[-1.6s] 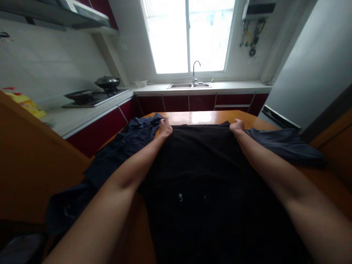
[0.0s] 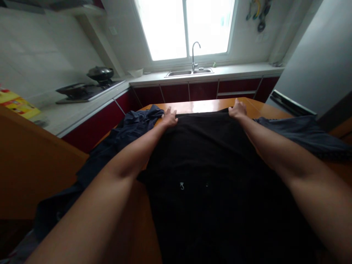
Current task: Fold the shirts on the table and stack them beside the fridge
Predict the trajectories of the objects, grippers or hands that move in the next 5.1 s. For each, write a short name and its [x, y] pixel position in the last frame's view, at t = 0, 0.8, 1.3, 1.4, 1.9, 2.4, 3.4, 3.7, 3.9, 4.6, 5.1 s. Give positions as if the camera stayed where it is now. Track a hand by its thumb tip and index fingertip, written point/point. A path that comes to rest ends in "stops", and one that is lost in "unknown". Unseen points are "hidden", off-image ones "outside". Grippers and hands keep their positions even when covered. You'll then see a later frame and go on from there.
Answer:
black polo shirt: [206, 169] [205, 167] [206, 171] [205, 174] [208, 184] [210, 196] [208, 187] [209, 191] [209, 195] [209, 201] [213, 204]
left hand: [179, 119]/[178, 112] [202, 128]/[202, 124] [209, 167]/[213, 154] [202, 178]/[207, 164] [189, 217]/[193, 199] outside/[204, 244] [161, 172]/[161, 158] [137, 182]/[144, 177] [105, 193]/[113, 189] [115, 247]/[130, 255] outside
right hand: [228, 108]/[234, 100] [213, 134]/[213, 127] [218, 150]/[216, 140] [213, 168]/[210, 152] [216, 235]/[208, 207] [237, 260]/[243, 263] [230, 255]/[241, 262] [231, 254]/[241, 261] [229, 253]/[239, 259] outside outside

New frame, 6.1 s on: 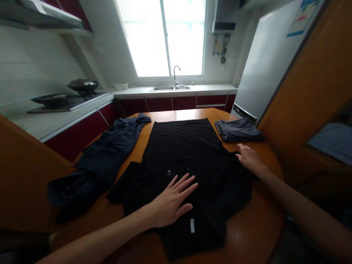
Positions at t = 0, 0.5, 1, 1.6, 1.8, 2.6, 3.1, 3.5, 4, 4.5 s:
left hand: [192, 207]/[200, 185] [188, 219]/[199, 196] [128, 184]/[124, 180] [142, 169]/[144, 160] [169, 166]/[168, 154] [182, 128]/[182, 124] [182, 129]/[183, 125] [175, 130]/[174, 125] [161, 143]/[157, 136] [156, 169]/[152, 160]
right hand: [235, 152]/[234, 147] [224, 173]/[222, 160] [187, 185]/[180, 175] [170, 217]/[158, 201] [175, 177]/[170, 165] [187, 126]/[188, 123] [186, 128]/[185, 123] [195, 125]/[196, 120] [200, 142]/[202, 136] [189, 165]/[190, 154]

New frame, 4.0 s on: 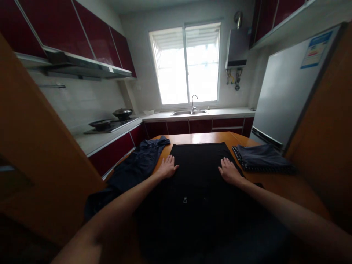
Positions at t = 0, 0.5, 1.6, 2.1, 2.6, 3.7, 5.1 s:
left hand: [180, 165]/[176, 158] [173, 193]/[171, 182] [167, 177]/[169, 170] [168, 189]/[175, 187] [156, 250]/[170, 239] [175, 187]/[178, 178] [165, 183]/[167, 182]
right hand: [218, 168]/[220, 160] [208, 193]/[208, 180] [180, 186]/[179, 179] [183, 198]/[178, 194] [184, 194]/[180, 194] [174, 217]/[166, 207] [169, 223]/[163, 216]

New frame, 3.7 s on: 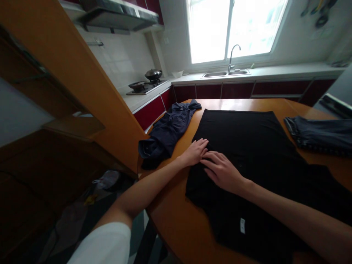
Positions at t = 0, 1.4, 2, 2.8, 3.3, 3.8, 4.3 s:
left hand: [206, 148]/[209, 141] [197, 142]/[198, 142] [195, 142]/[193, 144] [212, 154]/[214, 144] [215, 157]/[221, 146] [219, 167]/[226, 156] [235, 165]/[242, 153]
right hand: [207, 171]/[200, 162] [203, 174]/[196, 167] [205, 170]/[208, 157] [207, 171]/[211, 155] [215, 182]/[210, 165] [347, 184]/[347, 182] [331, 180]/[327, 162]

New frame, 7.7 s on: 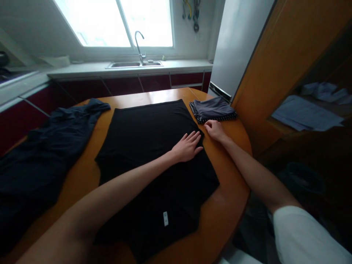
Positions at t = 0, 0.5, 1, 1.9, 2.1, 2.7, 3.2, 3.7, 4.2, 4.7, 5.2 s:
black polo shirt: [157, 155] [158, 157] [159, 158] [160, 158] [160, 158] [162, 156] [165, 159] [166, 159] [158, 158] stops
left hand: [203, 146]/[203, 136] [189, 147]/[192, 135] [122, 158]/[125, 147] [135, 162]/[134, 149] [140, 163]/[136, 150] [141, 142]/[137, 133] [143, 118]/[139, 114] [133, 115]/[127, 111] [137, 180]/[141, 159] [139, 187]/[144, 165] [137, 181]/[144, 165]
right hand: [205, 125]/[203, 127] [199, 127]/[191, 123] [181, 142]/[180, 133] [178, 147]/[178, 144] [181, 144]/[184, 134] [173, 128]/[178, 121] [165, 112]/[169, 106] [167, 107]/[170, 102] [178, 156]/[172, 142] [185, 171]/[178, 159] [191, 166]/[192, 167]

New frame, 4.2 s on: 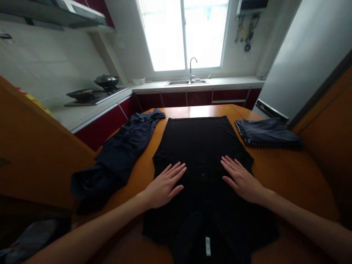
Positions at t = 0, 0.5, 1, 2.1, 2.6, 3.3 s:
left hand: [183, 186]/[188, 167] [184, 193]/[190, 173] [183, 186]/[190, 172] [183, 182]/[189, 171] [184, 198]/[192, 177] outside/[202, 238]
right hand: [223, 174]/[218, 157] [230, 194]/[223, 177] [238, 190]/[239, 193] [259, 203]/[256, 200] [221, 193]/[213, 172] outside/[225, 238]

